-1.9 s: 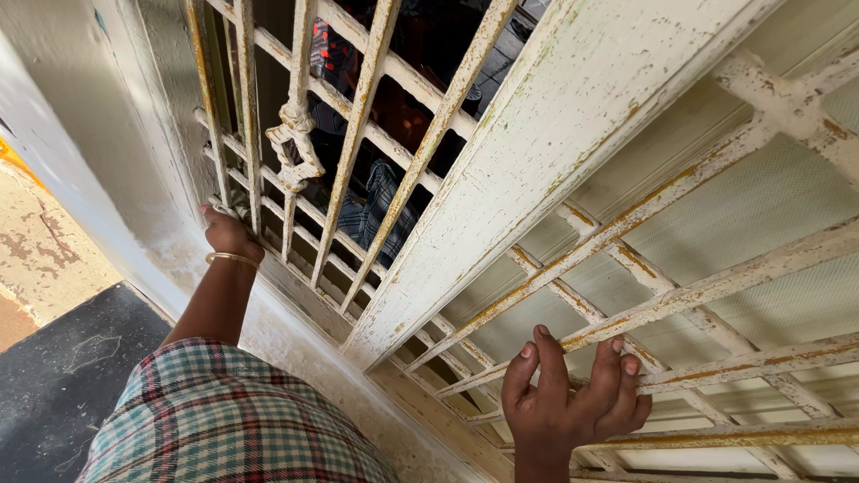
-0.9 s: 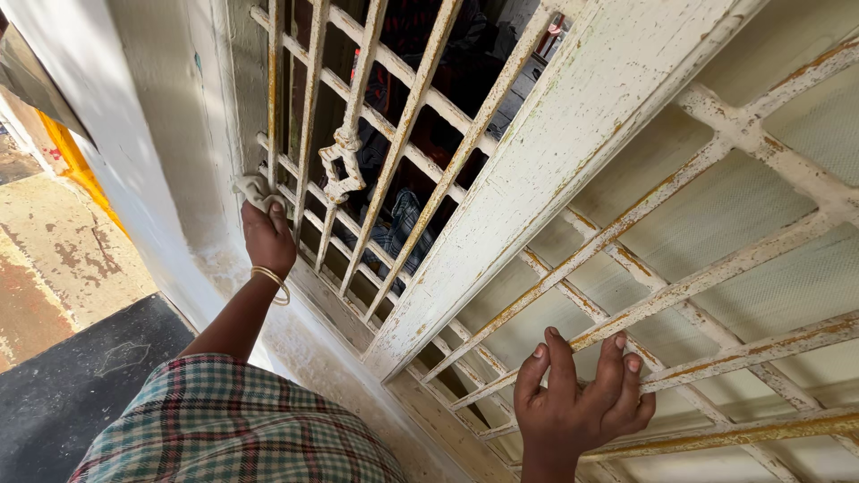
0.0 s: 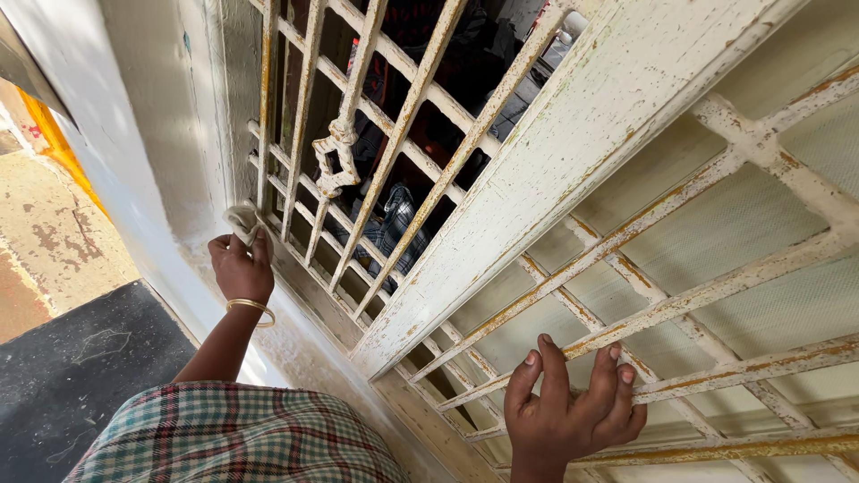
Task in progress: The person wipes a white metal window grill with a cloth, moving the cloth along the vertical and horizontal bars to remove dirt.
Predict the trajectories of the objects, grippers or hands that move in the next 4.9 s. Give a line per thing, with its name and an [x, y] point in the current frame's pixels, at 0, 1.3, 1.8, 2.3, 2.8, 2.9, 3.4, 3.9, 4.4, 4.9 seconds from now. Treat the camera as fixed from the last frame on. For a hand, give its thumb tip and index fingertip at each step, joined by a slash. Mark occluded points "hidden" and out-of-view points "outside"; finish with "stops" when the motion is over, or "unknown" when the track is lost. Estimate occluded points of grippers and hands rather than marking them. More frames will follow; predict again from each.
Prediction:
off-white cleaning cloth: [243, 221] hidden [290, 253] [325, 255] [318, 240] [315, 244] [322, 244] [322, 278] [349, 302] [355, 303]
left hand: [260, 233]/[249, 242] [302, 239]/[284, 226] [295, 255]/[271, 239] [328, 270]/[303, 225] [332, 245]/[308, 225] [331, 247]/[314, 228] [335, 242]/[325, 230] [317, 269]/[309, 260] [342, 308]/[323, 265] [365, 282]/[349, 267]
right hand: [539, 356]/[546, 342] [544, 365]/[550, 350] [545, 363]/[551, 346] [547, 362]/[551, 347] [550, 364]/[555, 349] stops

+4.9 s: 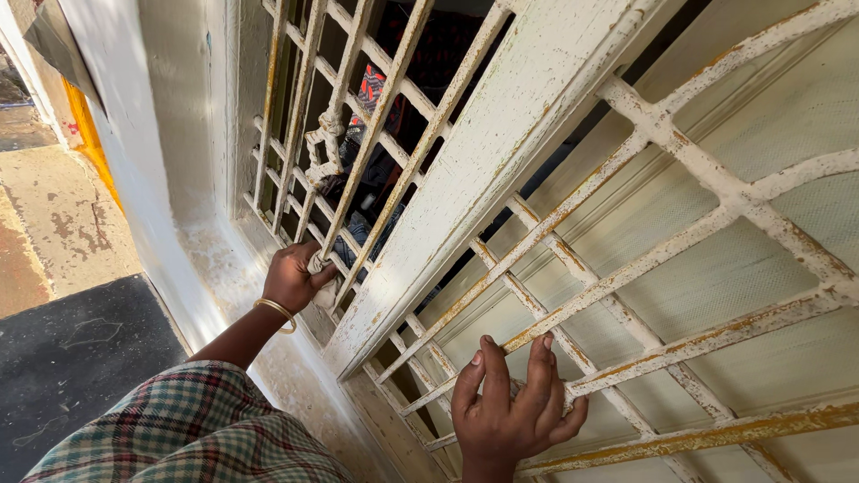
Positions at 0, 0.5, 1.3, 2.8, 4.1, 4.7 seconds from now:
off-white cleaning cloth: [323, 287] [321, 285] [333, 298] [318, 266] [340, 284] [305, 240]
left hand: [335, 268]/[323, 252] [334, 276]/[317, 261] [339, 304]/[338, 276] [326, 258]/[308, 247] [364, 286]/[362, 272] [319, 249]/[298, 218]

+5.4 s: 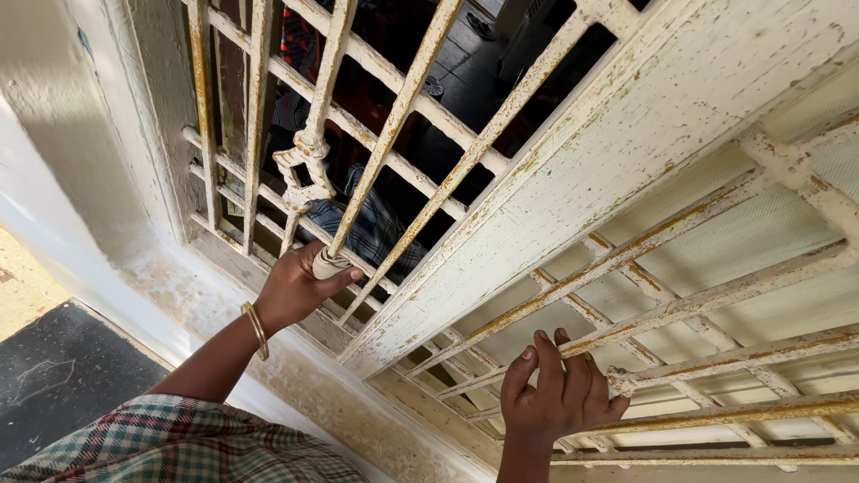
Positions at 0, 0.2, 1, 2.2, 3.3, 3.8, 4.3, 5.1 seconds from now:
off-white cleaning cloth: [327, 264] [332, 268] [250, 232] [206, 239] [256, 217] [258, 218] [186, 191] [219, 179]
left hand: [359, 276]/[344, 265] [356, 273]/[334, 257] [270, 239]/[239, 217] [222, 252]/[214, 231] [270, 224]/[239, 185] [269, 222]/[253, 199] [180, 197]/[167, 182] [246, 181]/[220, 166]

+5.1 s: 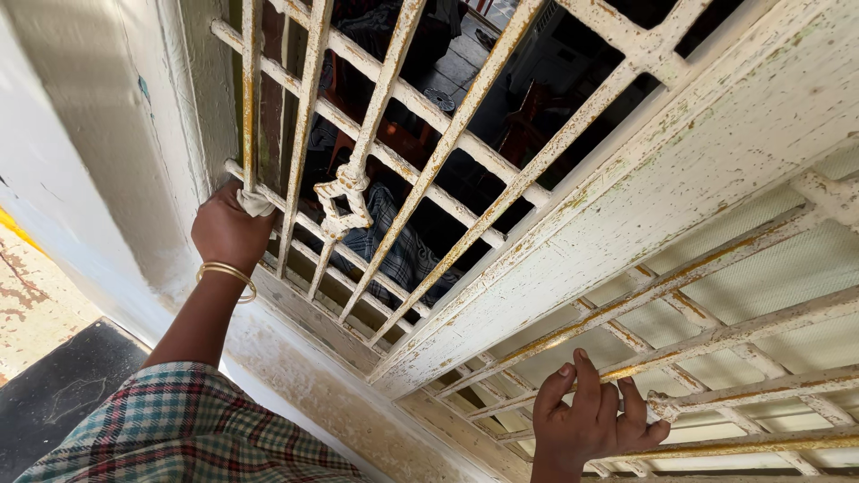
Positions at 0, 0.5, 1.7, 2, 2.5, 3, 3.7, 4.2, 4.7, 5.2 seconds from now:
off-white cleaning cloth: [254, 203] [223, 241] [246, 192] [245, 213] [248, 210] [253, 234] [258, 267] [307, 247] [276, 232] [299, 268]
left hand: [279, 205]/[254, 189] [238, 233]/[225, 213] [236, 199]/[234, 189] [237, 225]/[228, 167] [212, 186]/[243, 194] [246, 218]/[255, 218] [259, 279]/[250, 248] [283, 268]/[301, 215] [282, 256]/[251, 217] [315, 287]/[290, 275]
right hand: [572, 366]/[580, 354] [570, 371]/[580, 356] [571, 372]/[578, 357] [569, 372]/[575, 362] [562, 374]/[568, 362] [558, 378]/[564, 364] [558, 381]/[564, 367] [564, 384]/[570, 370] [565, 385]/[569, 374] [570, 389]/[573, 378]

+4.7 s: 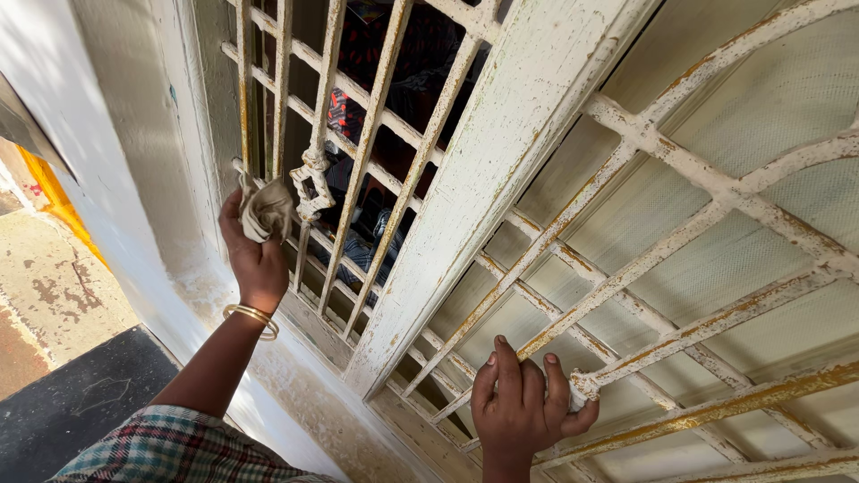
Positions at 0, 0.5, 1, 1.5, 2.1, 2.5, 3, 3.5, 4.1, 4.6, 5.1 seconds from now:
off-white cleaning cloth: [268, 209] [288, 246] [302, 235] [300, 243] [353, 262] [351, 265] [355, 262] hidden hidden [291, 185] [326, 161]
left hand: [271, 230]/[249, 194] [299, 263]/[280, 252] [306, 239]/[329, 245] [314, 238]/[329, 233] [349, 295]/[355, 247] [355, 288]/[366, 262] [348, 288]/[349, 268] [343, 279]/[362, 253] [334, 288]/[368, 254] [289, 191]/[254, 154] [373, 194]/[343, 203]

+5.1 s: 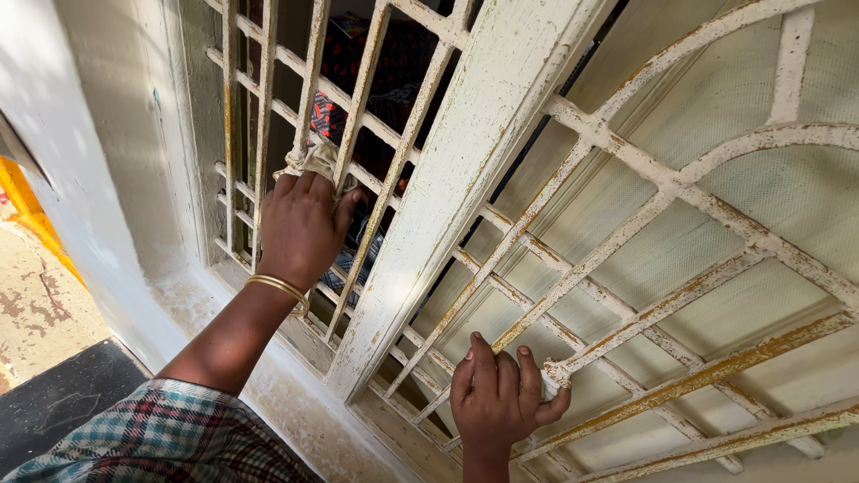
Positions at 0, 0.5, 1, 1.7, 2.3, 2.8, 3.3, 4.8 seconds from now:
off-white cleaning cloth: [310, 164] [320, 194] [300, 317] [343, 229] [368, 219] [375, 231] [364, 259] [302, 287]
left hand: [355, 195]/[326, 204] [340, 225]/[314, 208] [312, 318]/[316, 319] [350, 242]/[343, 231] [362, 271]/[377, 214] [378, 259]/[386, 215] [365, 277]/[362, 243] [280, 313]/[302, 292]

